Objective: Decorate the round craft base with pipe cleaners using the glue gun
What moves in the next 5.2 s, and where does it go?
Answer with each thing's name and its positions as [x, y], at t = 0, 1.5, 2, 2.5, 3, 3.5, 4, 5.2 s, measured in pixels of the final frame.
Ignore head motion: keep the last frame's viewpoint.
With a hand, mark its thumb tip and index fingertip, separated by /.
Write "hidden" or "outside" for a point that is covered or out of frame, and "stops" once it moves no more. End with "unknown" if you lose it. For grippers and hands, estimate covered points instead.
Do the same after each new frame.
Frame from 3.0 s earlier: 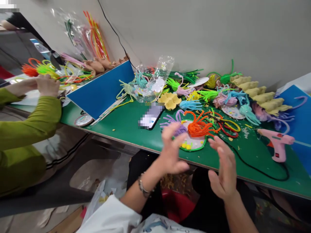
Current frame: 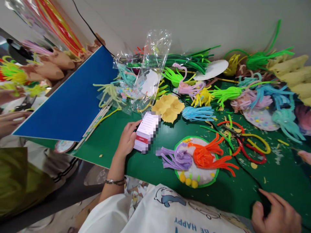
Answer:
left hand: [134, 133]/[142, 121] [139, 125]/[144, 120] [138, 124]/[144, 119] [136, 127]/[143, 121] [137, 127]/[144, 118] [136, 130]/[143, 125] [137, 129]/[142, 119] [139, 128]/[143, 118]
right hand: [253, 199]/[256, 188] [264, 142]/[270, 134] [260, 138]/[263, 132] [255, 139]/[253, 134] [254, 140]/[252, 136] [253, 141]/[250, 138] [251, 142]/[247, 139] [247, 143]/[244, 139]

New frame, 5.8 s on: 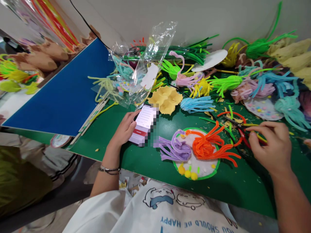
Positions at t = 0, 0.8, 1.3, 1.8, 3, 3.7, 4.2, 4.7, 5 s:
left hand: [136, 121]/[141, 112] [137, 122]/[140, 116] [135, 122]/[142, 117] [135, 122]/[141, 113] [136, 120]/[142, 113] [137, 122]/[141, 118] stops
right hand: [249, 132]/[246, 130] [249, 133]/[245, 130] [248, 132]/[245, 130] [249, 132]/[245, 130] [248, 133]/[245, 131] [249, 132]/[245, 130] [246, 132]/[242, 130] [234, 129]/[231, 120] [233, 126]/[231, 121]

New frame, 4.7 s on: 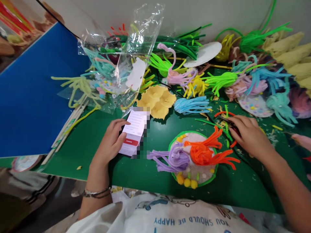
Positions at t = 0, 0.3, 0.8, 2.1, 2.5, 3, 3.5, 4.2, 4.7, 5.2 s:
light blue pipe cleaner bundle: [191, 106] [191, 106] [189, 106] [216, 118] stops
right hand: [230, 128]/[226, 119] [230, 125]/[227, 119] [194, 109]/[190, 103] [228, 125]/[224, 122] stops

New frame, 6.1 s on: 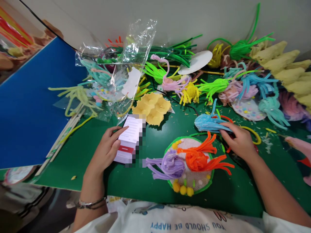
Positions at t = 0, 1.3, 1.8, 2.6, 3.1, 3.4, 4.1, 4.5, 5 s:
left hand: [119, 140]/[127, 128] [120, 140]/[128, 130] [117, 142]/[127, 132] [120, 141]/[126, 131] [122, 141]/[127, 128] [121, 141]/[127, 129] [121, 141]/[127, 130] [121, 140]/[124, 137] [120, 140]/[126, 130]

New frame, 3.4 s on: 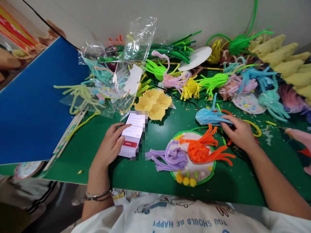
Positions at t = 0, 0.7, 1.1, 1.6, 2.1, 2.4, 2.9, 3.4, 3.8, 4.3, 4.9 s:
left hand: [124, 135]/[130, 125] [125, 135]/[129, 126] [124, 135]/[127, 132] [124, 135]/[129, 126] [123, 135]/[129, 129] [122, 134]/[128, 129] [122, 135]/[128, 130] [124, 134]/[130, 127] [124, 134]/[127, 127] [124, 134]/[128, 122] [124, 135]/[130, 124]

